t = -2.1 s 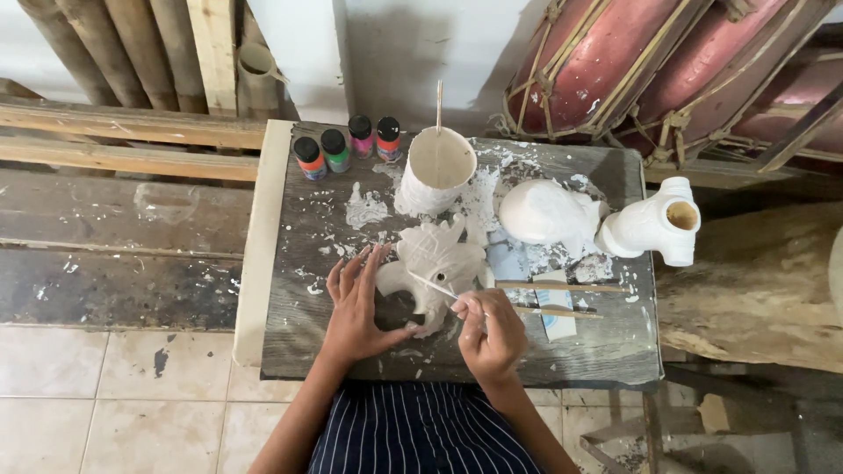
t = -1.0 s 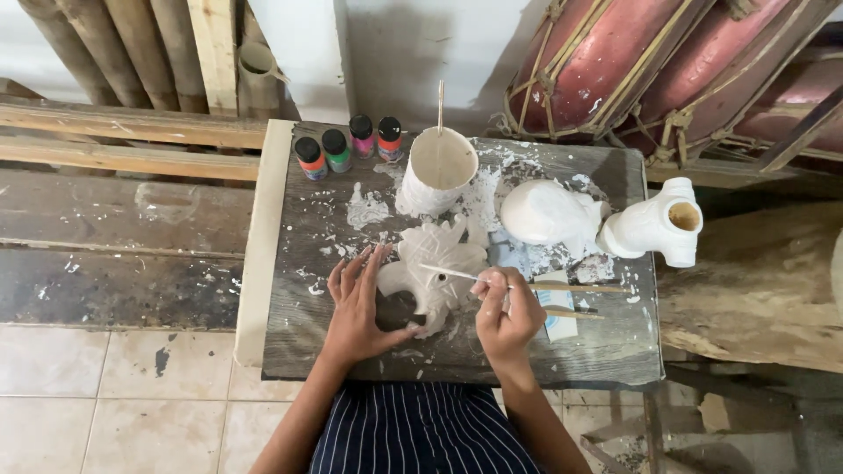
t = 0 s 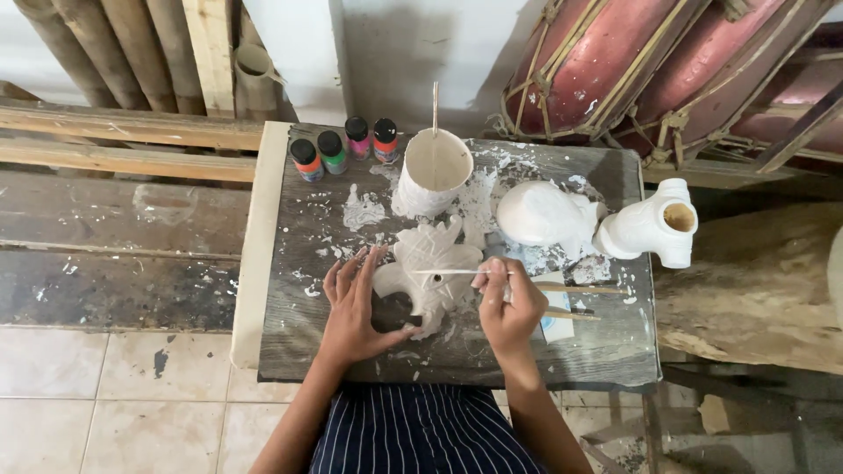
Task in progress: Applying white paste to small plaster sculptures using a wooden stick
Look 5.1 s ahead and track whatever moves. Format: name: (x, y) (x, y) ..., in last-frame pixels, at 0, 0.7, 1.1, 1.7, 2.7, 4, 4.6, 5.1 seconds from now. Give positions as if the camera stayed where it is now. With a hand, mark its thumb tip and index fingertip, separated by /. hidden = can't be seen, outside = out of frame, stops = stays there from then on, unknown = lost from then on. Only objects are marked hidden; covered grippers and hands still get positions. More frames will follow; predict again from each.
thin white-coated applicator stick: (461, 273) (484, 265) (510, 234) (435, 159) (473, 261) (486, 254) (492, 246) (480, 249)
right hand: (500, 262)/(481, 273) (527, 251)/(505, 264) (556, 227)/(534, 232) (428, 159)/(453, 176) (519, 251)/(496, 266) (535, 252)/(509, 259) (541, 244)/(514, 252) (527, 240)/(502, 251)

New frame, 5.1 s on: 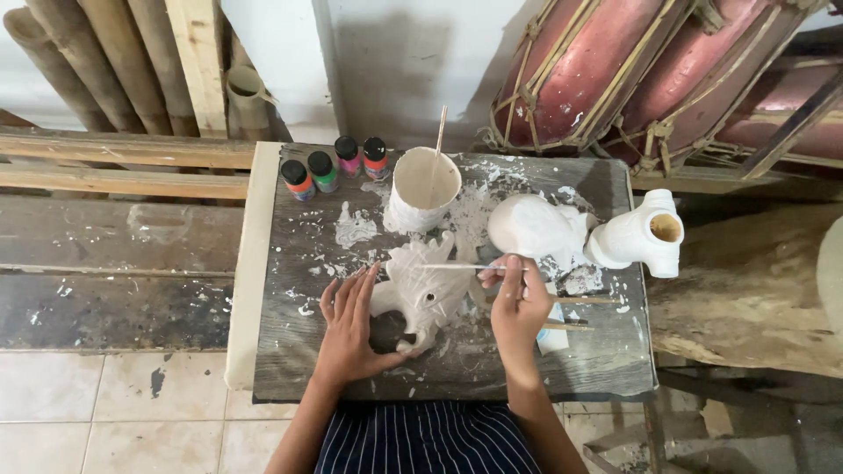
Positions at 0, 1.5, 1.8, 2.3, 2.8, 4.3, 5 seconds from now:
thin white-coated applicator stick: (470, 267) (436, 295) (479, 260) (483, 279) (463, 296) (453, 287) (428, 299)
right hand: (516, 258)/(492, 268) (464, 306)/(450, 309) (522, 263)/(498, 269) (529, 286)/(506, 284) (510, 305)/(490, 302) (493, 300)/(476, 301) (451, 312)/(438, 314)

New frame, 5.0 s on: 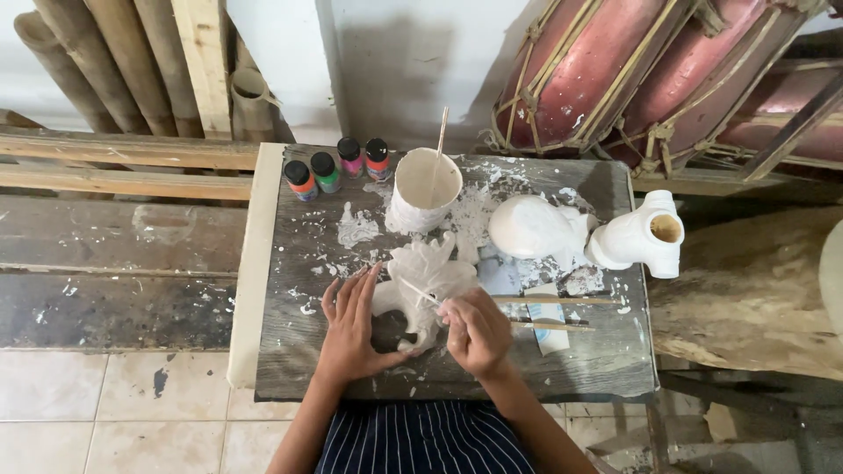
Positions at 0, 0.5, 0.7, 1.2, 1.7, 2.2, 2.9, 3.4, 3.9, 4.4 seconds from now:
thin white-coated applicator stick: (429, 298) (425, 278) (436, 264) (438, 259) (488, 268) (479, 280) (478, 263) (447, 275) (460, 260) (459, 271)
right hand: (452, 311)/(439, 313) (449, 278)/(436, 292) (468, 264)/(453, 273) (461, 259)/(446, 266) (527, 271)/(506, 273) (525, 284)/(503, 287) (519, 268)/(500, 267) (483, 282)/(466, 285) (495, 263)/(477, 267) (497, 273)/(478, 278)

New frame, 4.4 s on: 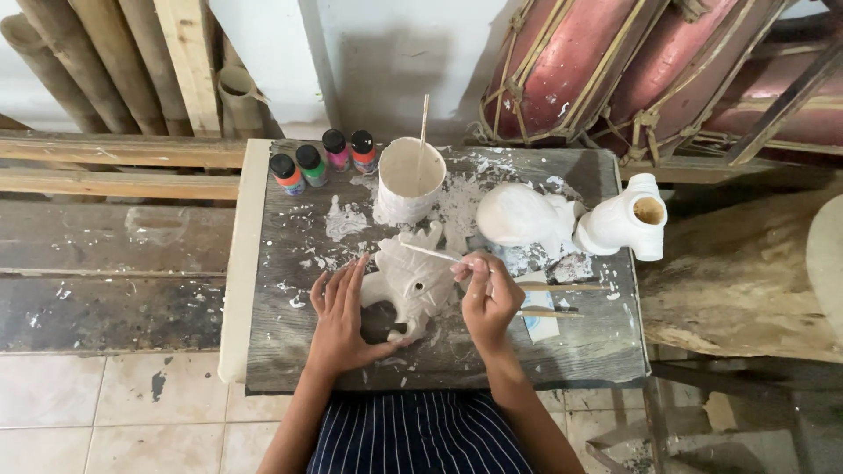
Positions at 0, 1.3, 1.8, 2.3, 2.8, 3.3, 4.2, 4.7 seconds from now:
carved white plaster head sculpture: (412, 275) (407, 276) (407, 274) (404, 273) (406, 269) (396, 275) (392, 250) (394, 246)
thin white-coated applicator stick: (443, 257) (501, 283) (490, 289) (501, 281) (505, 283) (516, 281) (483, 300) (495, 179)
left hand: (407, 348)/(363, 260) (412, 353)/(348, 266) (416, 346)/(349, 271) (416, 342)/(342, 266) (425, 331)/(340, 254) (388, 309)/(322, 266) (369, 237)/(337, 194) (348, 232)/(363, 196)
right hand: (480, 257)/(462, 264) (555, 291)/(532, 292) (542, 292)/(516, 297) (551, 288)/(525, 289) (559, 291)/(535, 290) (576, 292)/(554, 291) (510, 290)/(492, 300) (545, 175)/(519, 177)

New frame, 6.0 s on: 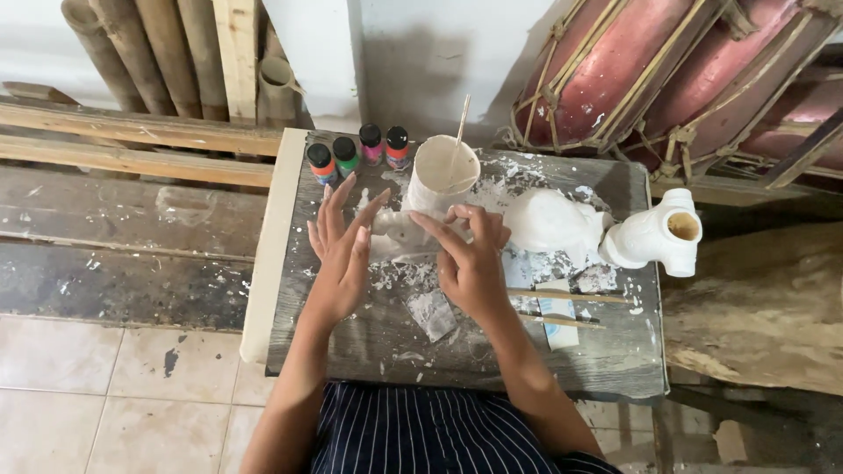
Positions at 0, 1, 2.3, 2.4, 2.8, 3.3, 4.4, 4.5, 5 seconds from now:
carved white plaster head sculpture: (399, 233) (408, 235) (408, 235) (409, 235) (408, 235) (405, 236) (410, 241) (421, 233) (421, 233)
left hand: (365, 228)/(389, 193) (408, 258)/(389, 247) (409, 252)/(394, 254) (407, 252)/(393, 255) (404, 255)/(391, 257) (379, 268)/(369, 270) (367, 249)/(372, 211) (385, 248)/(387, 209) (380, 236)/(385, 210)
right hand: (449, 247)/(417, 218) (450, 246)/(414, 218) (446, 254)/(415, 217) (446, 254)/(415, 218) (446, 254)/(417, 216) (451, 252)/(415, 216) (461, 236)/(419, 217) (463, 229)/(418, 217) (438, 114)/(461, 98)

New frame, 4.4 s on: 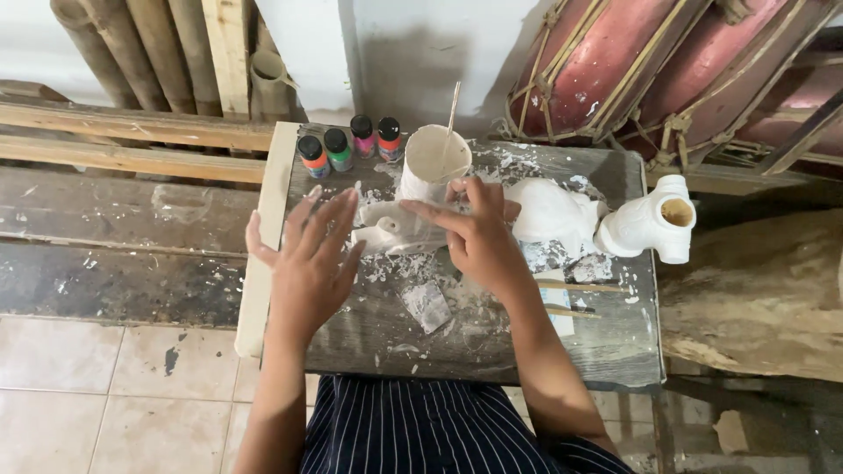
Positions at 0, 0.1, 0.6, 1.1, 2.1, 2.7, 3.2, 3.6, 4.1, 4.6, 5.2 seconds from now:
thin white-coated applicator stick: hidden hidden (457, 106) (457, 132) (439, 152) (518, 202) (483, 231) (469, 234) (479, 232) (490, 228) (492, 229)
left hand: (358, 238)/(362, 199) (377, 237)/(377, 196) (371, 225)/(376, 198) (365, 220)/(377, 199) stops
right hand: (453, 224)/(410, 205) (455, 217)/(409, 204) (429, 102)/(453, 86) (453, 134)/(455, 120) (426, 162)/(426, 157) (582, 194)/(561, 197) (532, 225)/(512, 233) (518, 229)/(499, 234) (527, 229)/(507, 230) (541, 223)/(520, 227) (550, 219)/(525, 228)

